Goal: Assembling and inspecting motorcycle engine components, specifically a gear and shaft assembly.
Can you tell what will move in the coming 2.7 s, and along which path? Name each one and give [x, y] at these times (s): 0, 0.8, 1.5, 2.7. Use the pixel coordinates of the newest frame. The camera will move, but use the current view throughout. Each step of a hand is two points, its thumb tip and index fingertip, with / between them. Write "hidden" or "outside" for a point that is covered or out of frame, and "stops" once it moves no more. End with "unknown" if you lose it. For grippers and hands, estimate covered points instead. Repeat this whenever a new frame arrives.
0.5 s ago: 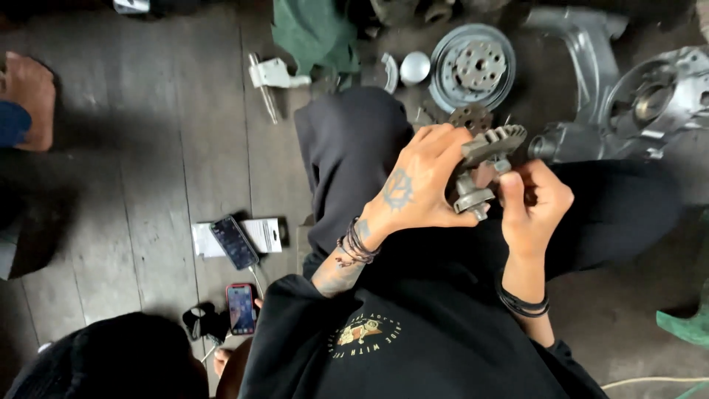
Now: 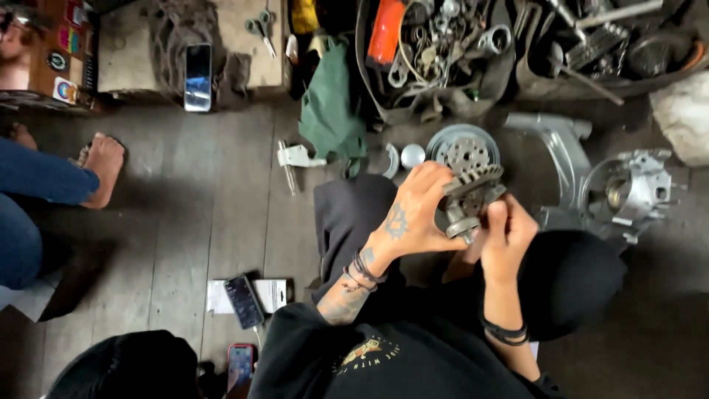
toothed sector gear and shaft assembly: [470, 199] [456, 191] [454, 188] [497, 196]
dark metal hand tool: hidden [584, 204] [539, 159] [621, 231]
left hand: [482, 237]/[461, 189] [460, 221]/[448, 168] [467, 222]/[442, 167] [504, 249]/[507, 173]
right hand: [494, 197]/[491, 229] [551, 207]/[572, 199] [507, 193]/[529, 156] [518, 217]/[586, 217]

